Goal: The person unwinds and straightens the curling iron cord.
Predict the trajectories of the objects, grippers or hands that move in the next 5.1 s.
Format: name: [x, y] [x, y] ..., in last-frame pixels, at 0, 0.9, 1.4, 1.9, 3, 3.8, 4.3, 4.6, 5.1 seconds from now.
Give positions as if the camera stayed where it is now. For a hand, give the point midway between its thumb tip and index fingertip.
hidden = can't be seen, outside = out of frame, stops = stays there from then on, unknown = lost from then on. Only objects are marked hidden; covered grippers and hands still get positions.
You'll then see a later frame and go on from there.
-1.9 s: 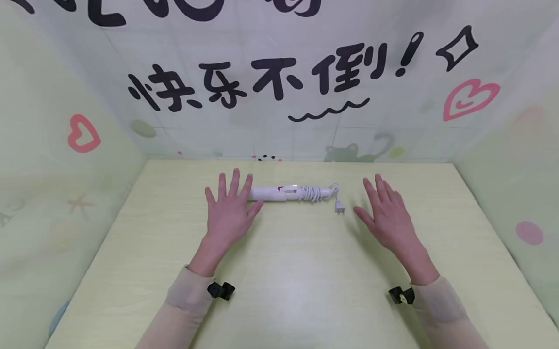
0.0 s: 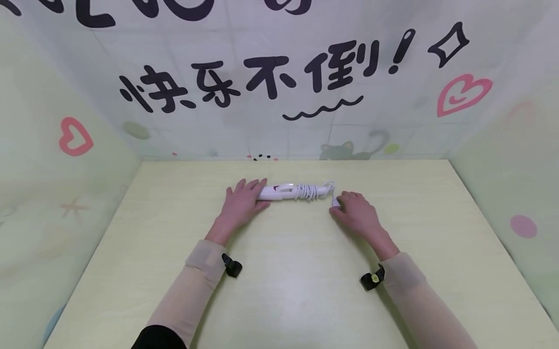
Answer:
right hand: [327, 207] [335, 206] [337, 207] [340, 206] [341, 206] [343, 196] [344, 195] [344, 194] [344, 190]

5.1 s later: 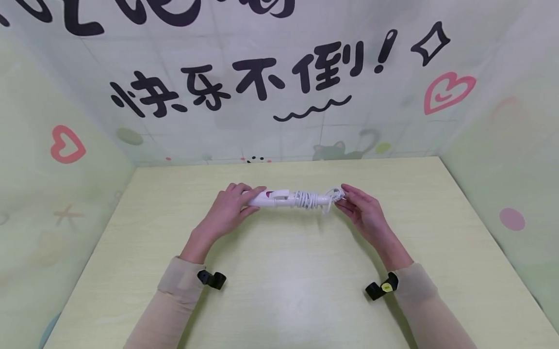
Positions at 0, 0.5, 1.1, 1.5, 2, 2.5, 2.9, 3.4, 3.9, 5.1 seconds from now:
right hand: [335, 188] [332, 191] [334, 190] [331, 196] [332, 198] [334, 196] [339, 195] [352, 198] [349, 198] [353, 202]

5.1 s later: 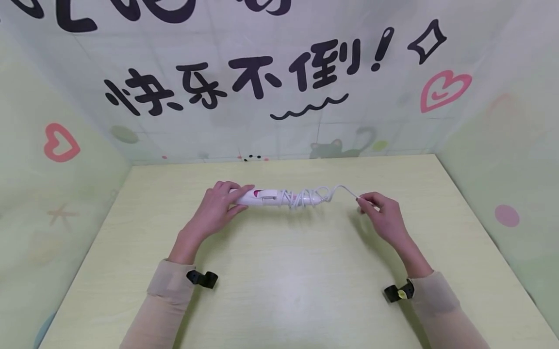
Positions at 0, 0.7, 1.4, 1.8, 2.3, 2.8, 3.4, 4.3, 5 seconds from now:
white curling iron with cord: [267, 198] [263, 190] [264, 194] [262, 196] [259, 194] [261, 195] [263, 196] [259, 197] [252, 195]
left hand: [243, 197] [240, 192] [241, 196] [238, 197] [234, 197] [236, 197] [238, 197] [233, 198] [227, 197]
right hand: [350, 201] [347, 222] [351, 222] [360, 217] [361, 217] [342, 223] [326, 207] [340, 214] [361, 208]

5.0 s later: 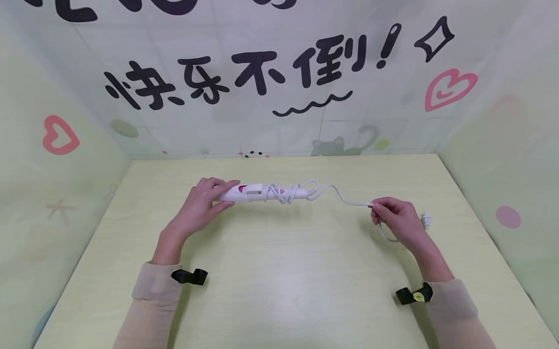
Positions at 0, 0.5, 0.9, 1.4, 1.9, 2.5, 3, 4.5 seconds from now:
right hand: [364, 207] [368, 215] [366, 218] [362, 219] [354, 216] [337, 201] [321, 205] [332, 208]

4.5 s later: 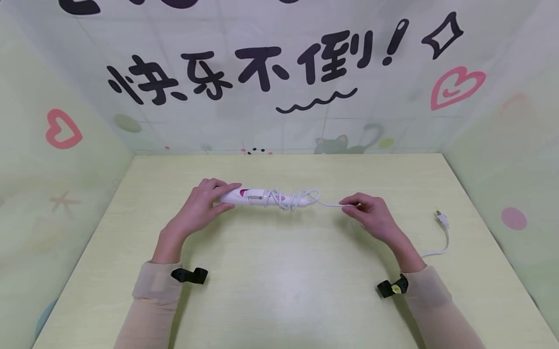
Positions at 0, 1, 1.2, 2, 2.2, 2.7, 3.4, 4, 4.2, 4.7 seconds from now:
white curling iron with cord: [254, 198] [243, 194] [239, 194] [240, 196] [241, 195] [242, 195] [244, 197] stops
left hand: [229, 197] [217, 196] [214, 197] [215, 198] [216, 197] [217, 198] [218, 198] stops
right hand: [334, 206] [359, 208] [358, 208] [358, 211] [354, 212] [336, 206] [307, 211] [319, 213] [326, 209] [342, 201]

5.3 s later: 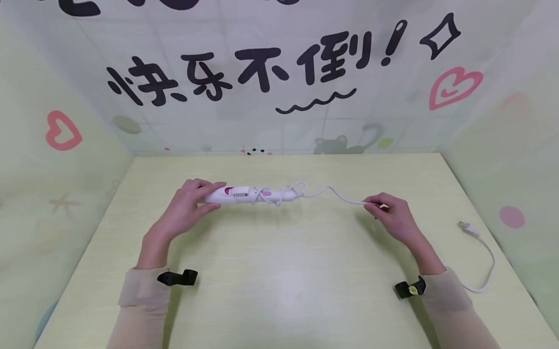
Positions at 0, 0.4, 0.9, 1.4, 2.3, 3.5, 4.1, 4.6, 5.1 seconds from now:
white curling iron with cord: [240, 195] [240, 193] [242, 195] [245, 195] [245, 195] [249, 200] [251, 202] [250, 202] [242, 198]
left hand: [214, 197] [213, 195] [215, 196] [219, 195] [219, 196] [222, 200] [225, 203] [223, 203] [216, 200]
right hand: [356, 204] [354, 211] [344, 216] [330, 215] [317, 209] [335, 208] [342, 200] [354, 194] [362, 213]

